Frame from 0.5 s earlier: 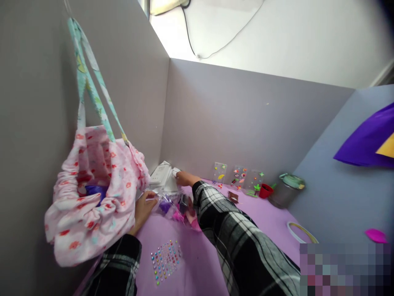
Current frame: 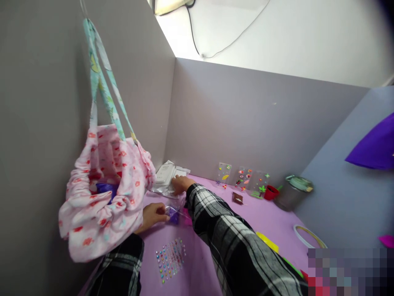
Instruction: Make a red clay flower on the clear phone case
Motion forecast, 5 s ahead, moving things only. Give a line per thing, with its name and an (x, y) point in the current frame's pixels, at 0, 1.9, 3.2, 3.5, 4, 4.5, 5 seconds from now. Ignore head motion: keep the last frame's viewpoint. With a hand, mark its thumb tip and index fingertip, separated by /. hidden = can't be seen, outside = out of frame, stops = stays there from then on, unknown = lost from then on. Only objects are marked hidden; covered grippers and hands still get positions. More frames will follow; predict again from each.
clear phone case: hidden (180, 159) (196, 172) (241, 228) (236, 281) outside (236, 281)
right hand: (172, 189)/(173, 184) (195, 154)/(191, 156) (205, 173)/(204, 175) (248, 214)/(247, 219) (260, 264)/(247, 260) (250, 287)/(236, 278) (265, 265)/(256, 256)

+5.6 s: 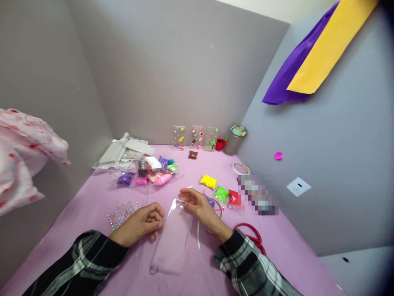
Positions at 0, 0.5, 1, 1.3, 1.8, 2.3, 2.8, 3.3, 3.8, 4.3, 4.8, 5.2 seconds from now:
packet of red clay: (235, 198) (235, 198) (235, 198) (235, 198) (235, 198) (235, 198) (235, 198) (235, 198) (235, 198) (234, 197) (188, 209) (178, 209)
left hand: (166, 223)/(162, 220) (148, 263)/(153, 270) unknown
right hand: (181, 205)/(180, 192) (180, 201)/(174, 190) (183, 208)/(178, 199) (180, 215)/(175, 200) (185, 205)/(180, 197) (180, 206)/(175, 207) (181, 205)/(176, 205) (211, 186)/(211, 176) (231, 185)/(231, 177) (234, 205)/(230, 190) (192, 195)/(198, 196) (184, 198)/(186, 194)

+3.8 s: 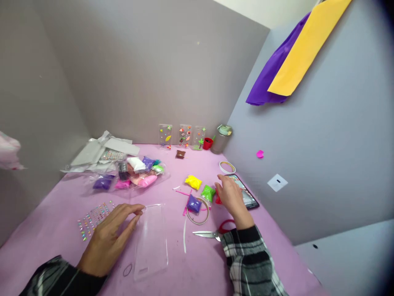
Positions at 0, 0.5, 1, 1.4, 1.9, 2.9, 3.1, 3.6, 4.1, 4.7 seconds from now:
packet of red clay: (219, 198) (219, 196) (169, 213) (159, 214) (157, 220) (153, 216) (151, 219) (154, 218) (154, 223) (152, 223)
left hand: (137, 218)/(143, 210) (140, 218)/(146, 211) (158, 228)/(161, 226) (151, 222)/(154, 230) (152, 224)/(147, 238) (152, 227)/(144, 242) (149, 229)/(143, 244) (153, 233)/(148, 248) (146, 226)/(136, 240) (143, 222)/(146, 219)
right hand: (217, 183)/(217, 176) (220, 203)/(216, 189) (176, 198)/(183, 198) (167, 201)/(170, 196) (160, 214)/(161, 200) (154, 233)/(157, 241) (152, 234)/(157, 243) (157, 236)/(160, 243) (157, 233)/(161, 244) (152, 235)/(150, 212)

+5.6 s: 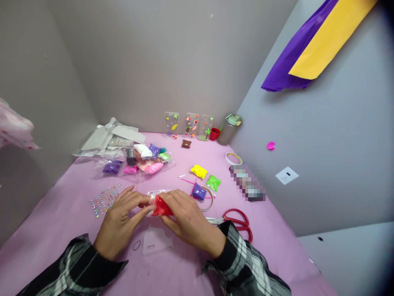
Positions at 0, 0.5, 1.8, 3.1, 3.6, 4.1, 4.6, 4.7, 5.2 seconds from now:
packet of red clay: (161, 206) (161, 208) (163, 212) (164, 208) (162, 211) (174, 192) (180, 183) stops
small piece of red clay: hidden hidden hidden hidden hidden (139, 196) (157, 205) (157, 205) (164, 199)
left hand: (153, 206)/(153, 205) (151, 206)/(152, 207) (149, 205)/(153, 209) (153, 209)/(156, 204) (152, 207)/(152, 212) (141, 192)/(142, 195) (158, 202)/(160, 211) (158, 202)/(160, 211) (154, 202)/(164, 202)
right hand: (162, 215)/(155, 201) (159, 219)/(154, 198) (155, 226)/(151, 196) (157, 219)/(155, 194) (155, 223)/(151, 198) (170, 197)/(169, 180) (156, 213)/(156, 200) (155, 214)/(156, 202) (164, 201)/(160, 200)

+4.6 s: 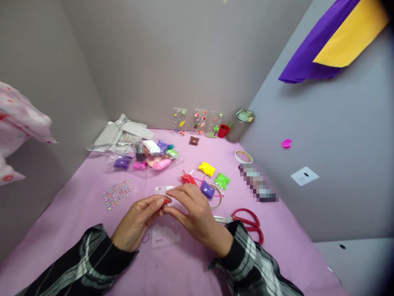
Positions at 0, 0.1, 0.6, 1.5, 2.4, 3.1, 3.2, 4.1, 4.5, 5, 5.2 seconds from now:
packet of red clay: (188, 180) (188, 180) (188, 180) (188, 180) (188, 181) (182, 183) (181, 183) (169, 196) (169, 197) (165, 202) (166, 202)
left hand: (167, 198)/(169, 207) (167, 198)/(169, 207) (163, 198)/(172, 199) (160, 204)/(166, 202) (160, 195)/(159, 203) (164, 201)/(162, 205) (162, 197)/(163, 199) (156, 194)/(156, 190) (157, 197)/(158, 191) (159, 199)/(160, 199) (160, 201)/(160, 202)
right hand: (165, 209)/(165, 196) (164, 210)/(165, 198) (173, 197)/(169, 196) (168, 199)/(163, 213) (186, 185)/(190, 174) (182, 190)/(181, 176) (181, 190)/(181, 176) (172, 203)/(167, 187) (171, 205)/(166, 188) (167, 209)/(159, 196) (171, 206)/(161, 195)

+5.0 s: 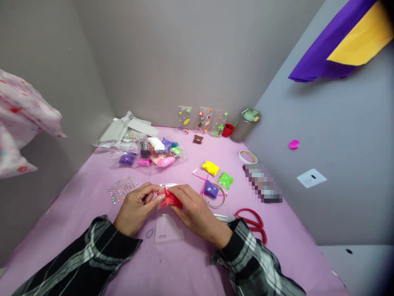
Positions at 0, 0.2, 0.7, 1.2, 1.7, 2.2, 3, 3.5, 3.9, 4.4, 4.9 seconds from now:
packet of red clay: (170, 198) (170, 198) (169, 198) (171, 196) (170, 193) (170, 194) (192, 174) (199, 172) stops
small piece of red clay: hidden hidden hidden hidden hidden hidden (157, 199) (169, 190) (172, 185) hidden hidden
left hand: (164, 195)/(164, 195) (164, 198)/(164, 199) (165, 199)/(163, 203) (164, 196)/(162, 202) (163, 192)/(159, 199) (161, 194)/(161, 196) (160, 200)/(154, 207) (176, 191)/(174, 191) (181, 188)/(179, 190) (179, 194)/(177, 191) (168, 188)/(187, 193)
right hand: (172, 205)/(164, 192) (174, 203)/(165, 192) (175, 202)/(165, 193) (176, 201)/(167, 190) (177, 197)/(168, 189) (176, 200)/(168, 190) (190, 180)/(192, 171) (180, 196)/(173, 180) (178, 204)/(170, 187) (172, 205)/(165, 189) (161, 208)/(163, 184)

